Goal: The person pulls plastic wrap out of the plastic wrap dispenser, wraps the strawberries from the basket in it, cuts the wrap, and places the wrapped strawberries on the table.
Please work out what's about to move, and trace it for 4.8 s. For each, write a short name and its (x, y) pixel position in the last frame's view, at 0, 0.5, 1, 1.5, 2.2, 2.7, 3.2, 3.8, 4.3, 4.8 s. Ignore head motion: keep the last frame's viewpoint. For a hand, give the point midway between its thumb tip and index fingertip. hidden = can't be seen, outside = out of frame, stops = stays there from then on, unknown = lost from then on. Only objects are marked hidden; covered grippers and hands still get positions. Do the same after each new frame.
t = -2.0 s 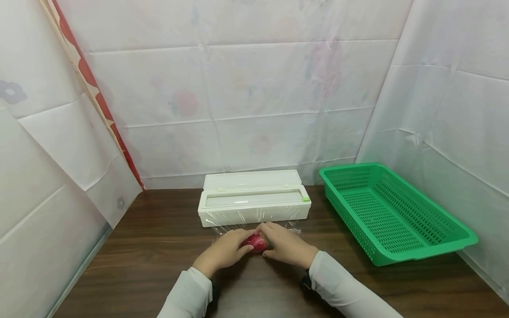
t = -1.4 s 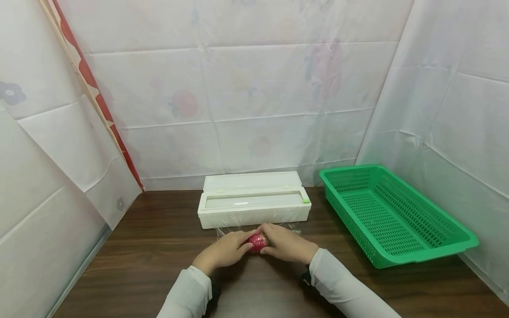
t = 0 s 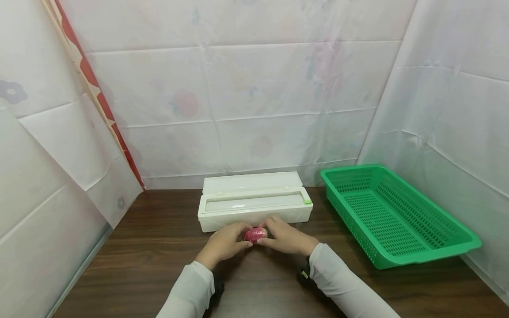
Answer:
left hand: (245, 238) (245, 237) (239, 235) (229, 239) (205, 236) (195, 207) unknown
right hand: (252, 238) (253, 237) (253, 235) (254, 234) (252, 233) (251, 234) (252, 233) (251, 232) (251, 230) (274, 206)

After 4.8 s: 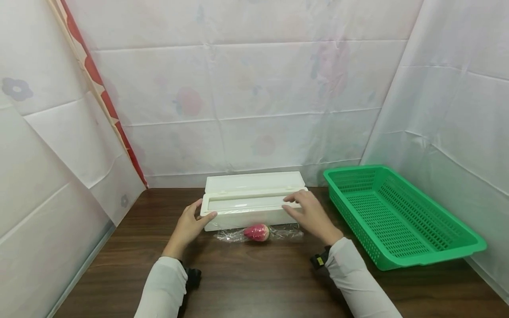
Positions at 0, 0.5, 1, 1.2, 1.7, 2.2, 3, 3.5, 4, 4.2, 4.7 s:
green slide cutter of the wrap dispenser: (310, 201) (309, 201) (310, 202) (309, 203) (308, 203) (307, 203) (305, 204) (302, 203) (300, 203) stops
right hand: (277, 206) (297, 199) (297, 204) (296, 205) (298, 205) (298, 206) (297, 206) (295, 206) (294, 206) stops

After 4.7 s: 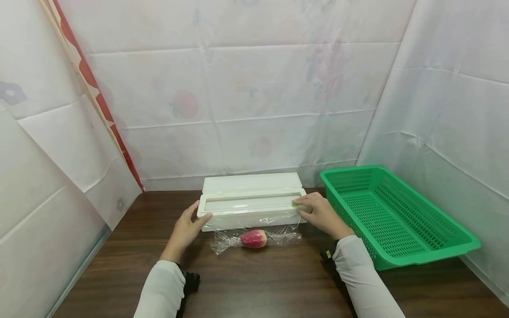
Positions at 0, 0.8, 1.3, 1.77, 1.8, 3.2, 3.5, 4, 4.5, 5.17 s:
green slide cutter of the wrap dispenser: (295, 205) (296, 205) (294, 205) (291, 205) (291, 205) (286, 205) (286, 206) (286, 205) (286, 205) (281, 206)
right hand: (288, 208) (285, 208) (284, 208) (283, 208) (283, 208) (279, 209) (279, 208) (276, 206) stops

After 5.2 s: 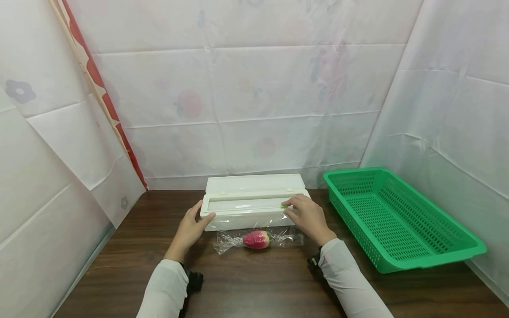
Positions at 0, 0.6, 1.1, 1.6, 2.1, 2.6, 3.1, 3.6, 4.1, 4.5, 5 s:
green slide cutter of the wrap dispenser: (284, 207) (281, 207) (279, 207) (278, 207) (279, 207) (279, 207) (279, 207) (277, 207) (273, 207) (271, 207) (268, 207)
right hand: (277, 210) (275, 210) (274, 209) (273, 210) (272, 205) (269, 208) (270, 210) (269, 210) (267, 210) stops

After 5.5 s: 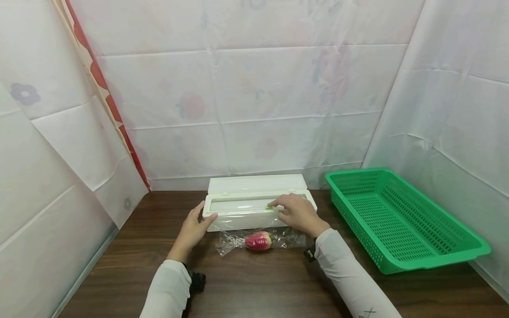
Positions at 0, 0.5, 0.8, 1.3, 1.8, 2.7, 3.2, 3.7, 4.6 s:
green slide cutter of the wrap dispenser: (270, 208) (270, 207) (269, 207) (269, 208) (269, 208) (264, 208) (261, 208) (259, 209) (253, 209)
right hand: (268, 209) (273, 200) (264, 206) (261, 211) (261, 212) (258, 211) (258, 211) stops

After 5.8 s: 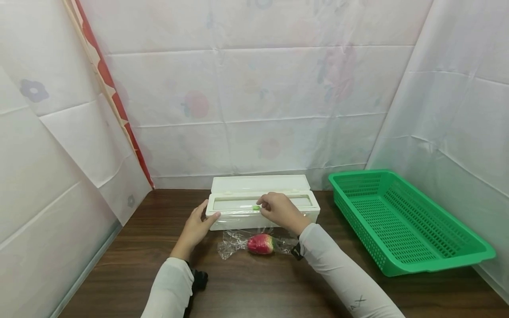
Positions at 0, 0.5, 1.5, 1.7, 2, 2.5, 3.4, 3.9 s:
green slide cutter of the wrap dispenser: (256, 208) (256, 208) (250, 210) (248, 210) (247, 210) stops
right hand: (252, 208) (249, 211) (246, 211) (246, 212) (245, 212) (243, 210) (240, 212) (237, 211)

